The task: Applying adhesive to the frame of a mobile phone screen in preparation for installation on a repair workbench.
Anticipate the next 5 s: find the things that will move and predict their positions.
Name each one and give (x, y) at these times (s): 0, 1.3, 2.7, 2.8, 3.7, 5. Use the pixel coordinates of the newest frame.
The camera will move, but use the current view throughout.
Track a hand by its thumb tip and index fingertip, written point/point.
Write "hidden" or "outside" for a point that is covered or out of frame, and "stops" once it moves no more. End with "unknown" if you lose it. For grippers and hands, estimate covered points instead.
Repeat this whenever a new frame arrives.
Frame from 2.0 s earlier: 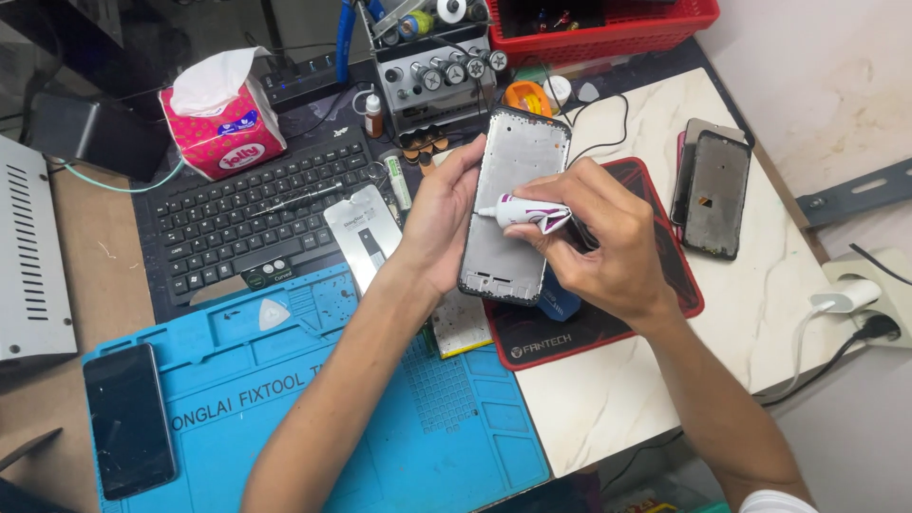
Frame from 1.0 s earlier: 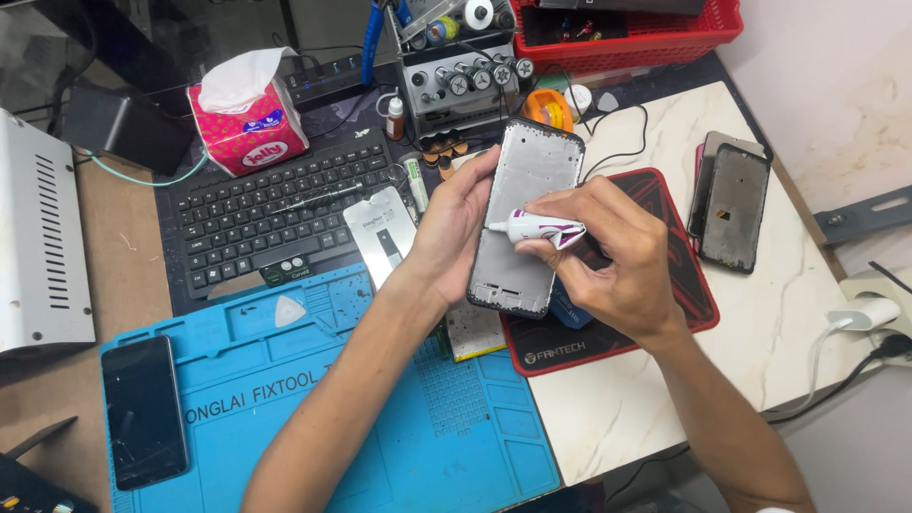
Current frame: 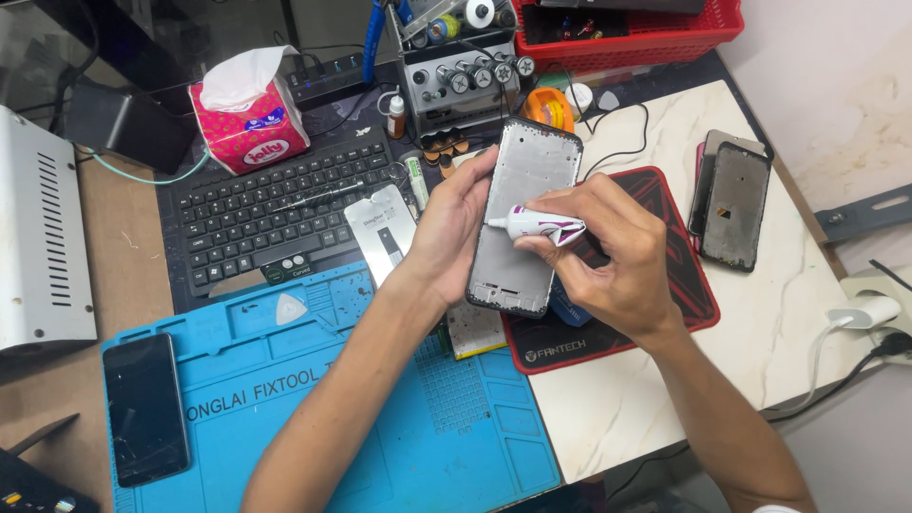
phone frame with silver plate: (524, 217) (521, 219) (521, 217) (521, 217) (523, 218) (497, 206)
crumpled white glue tube: (542, 224) (535, 236) (533, 243) (533, 240) (537, 240) (566, 83)
left hand: (497, 149)/(549, 172) (496, 149)/(547, 167) (494, 147)/(547, 168) (492, 147)/(539, 166) (493, 147)/(542, 173) (443, 124)/(524, 125)
right hand: (520, 234)/(531, 211) (515, 243)/(523, 224) (514, 250)/(517, 229) (515, 245)/(519, 227) (517, 244)/(521, 230) (530, 128)/(568, 75)

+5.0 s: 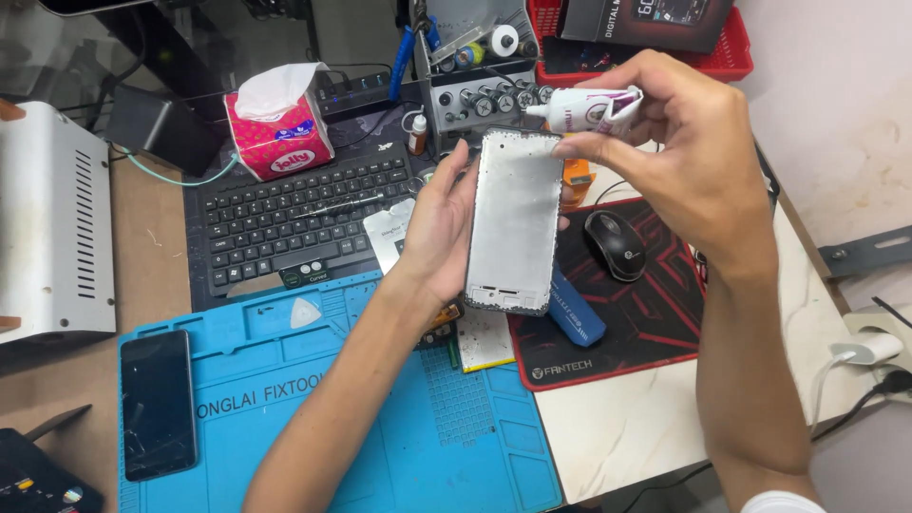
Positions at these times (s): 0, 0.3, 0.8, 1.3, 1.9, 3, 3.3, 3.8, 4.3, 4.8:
phone frame with silver plate: (514, 221) (498, 220) (484, 228) (489, 174) (434, 218) (389, 208) stops
crumpled white glue tube: (590, 110) (526, 132) (526, 131) (653, 76) (547, 211) (465, 209) (462, 215) (461, 221) stops
left hand: (470, 141)/(544, 146) (442, 138)/(512, 135) (491, 197)/(495, 170) (463, 199)/(466, 178) (448, 233)/(453, 206) (356, 171)/(393, 157) (366, 172)/(393, 158) (371, 176)/(395, 161) (376, 178)/(403, 162) (374, 174)/(402, 158)
right hand: (553, 150)/(592, 102) (497, 158)/(506, 117) (495, 157)/(496, 111) (603, 84)/(634, 43) (509, 236)/(539, 176) (443, 221)/(441, 185) (441, 225)/(441, 196) (442, 228)/(439, 201) (444, 229)/(439, 203) (444, 236)/(439, 207)

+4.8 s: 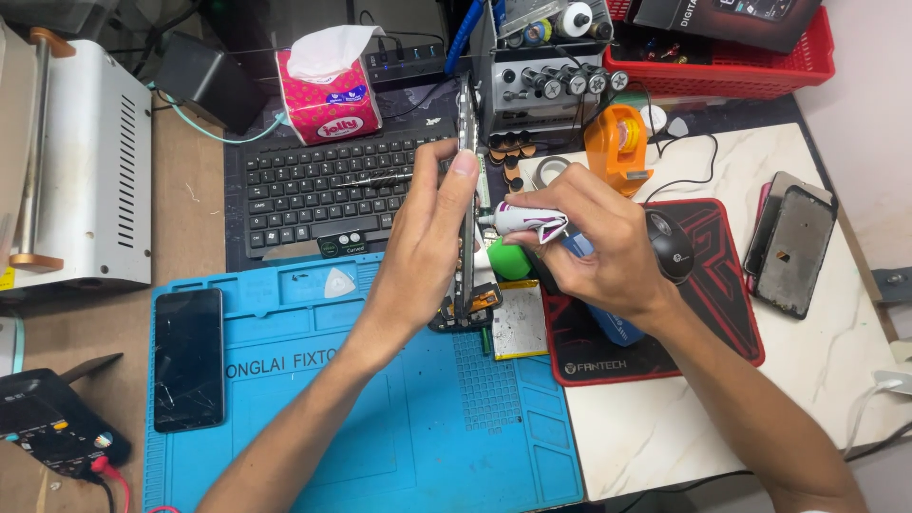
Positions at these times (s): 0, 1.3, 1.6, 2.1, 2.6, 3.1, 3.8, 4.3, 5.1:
phone frame with silver plate: (467, 202) (464, 202) (466, 202) (417, 200) (456, 272) (450, 288) (457, 274) (481, 285) (463, 300)
crumpled white glue tube: (529, 221) (528, 223) (528, 220) (549, 182) (520, 223) (511, 238) (523, 212) (577, 226) (500, 265)
left hand: (463, 159)/(476, 144) (454, 156)/(476, 147) (460, 157)/(477, 139) (427, 228)/(405, 147) (498, 304)/(428, 227) (505, 322)/(416, 241) (498, 304)/(427, 230) (486, 311)/(498, 237) (438, 296)/(482, 257)
right hand: (510, 229)/(509, 199) (510, 233)/(510, 203) (511, 230)/(511, 200) (519, 201)/(532, 154) (495, 238)/(512, 212) (486, 253)/(498, 222) (499, 229)/(510, 177) (580, 221)/(580, 185) (590, 203)/(590, 182)

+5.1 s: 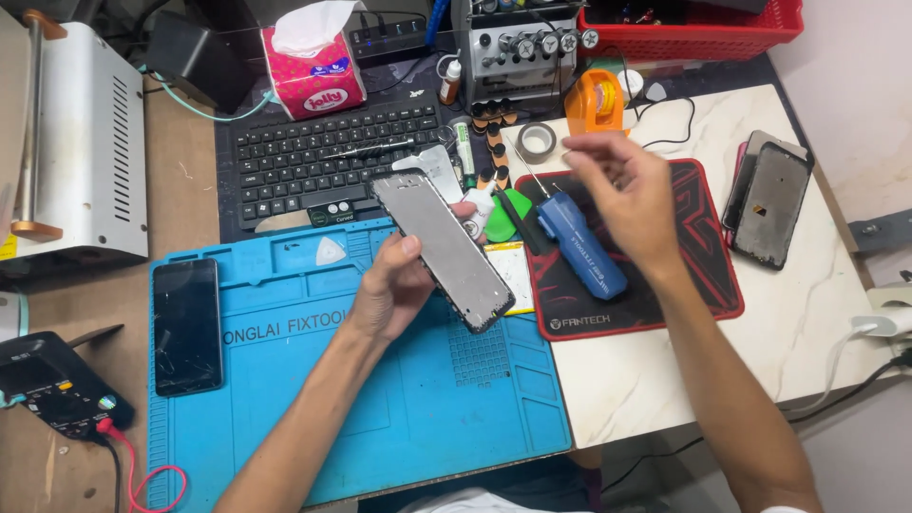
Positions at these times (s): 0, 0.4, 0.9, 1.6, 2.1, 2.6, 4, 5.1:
phone frame with silver plate: (443, 249) (416, 242) (454, 261) (455, 261) (459, 268) (457, 274) (459, 273) (571, 180)
crumpled white glue tube: (477, 214) (456, 217) (495, 227) (500, 226) (508, 219) (507, 220) (498, 224) (719, 171)
left hand: (418, 242)/(461, 210) (388, 231)/(441, 198) (430, 253)/(477, 224) (431, 253)/(479, 225) (440, 274)/(486, 223) (441, 297)/(483, 220) (460, 310)/(485, 229) (573, 181)/(604, 137)
right hand: (565, 158)/(564, 137) (591, 174)/(567, 167) (567, 190)/(566, 185) (558, 158)/(554, 137) (559, 174)/(563, 166) (566, 177)/(571, 173) (548, 191)/(557, 186) (710, 161)/(746, 118)

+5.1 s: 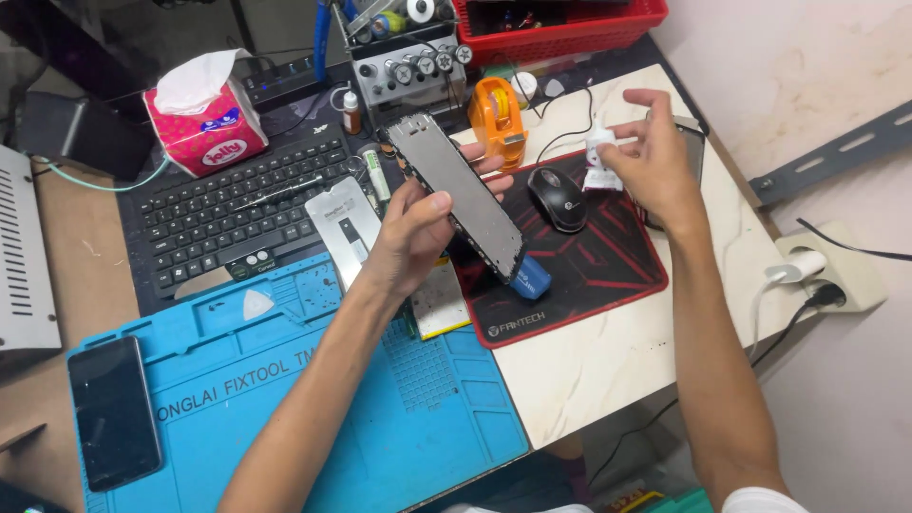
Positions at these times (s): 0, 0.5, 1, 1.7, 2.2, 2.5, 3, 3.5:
phone frame with silver plate: (456, 197) (392, 174) (345, 143) (334, 150) (289, 159) (339, 160) (338, 154) (320, 147)
crumpled white glue tube: (601, 160) (583, 164) stops
full purple glue tube: (419, 9) (419, 9) (413, 7) outside (446, 233) (459, 246) (444, 220) (434, 205)
left hand: (450, 200)/(484, 148) (374, 175)/(417, 124) (315, 146)/(370, 89) (300, 158)/(375, 95) (204, 151)/(344, 91) (274, 138)/(340, 93) (272, 135)/(336, 90) (250, 129)/(312, 87)
right hand: (603, 148)/(626, 103) (484, 50)/(487, 34) (410, 18)/(428, 2) outside (416, 186)/(429, 245) (435, 203)/(434, 246) (418, 218)/(410, 165) (411, 211)/(425, 180)

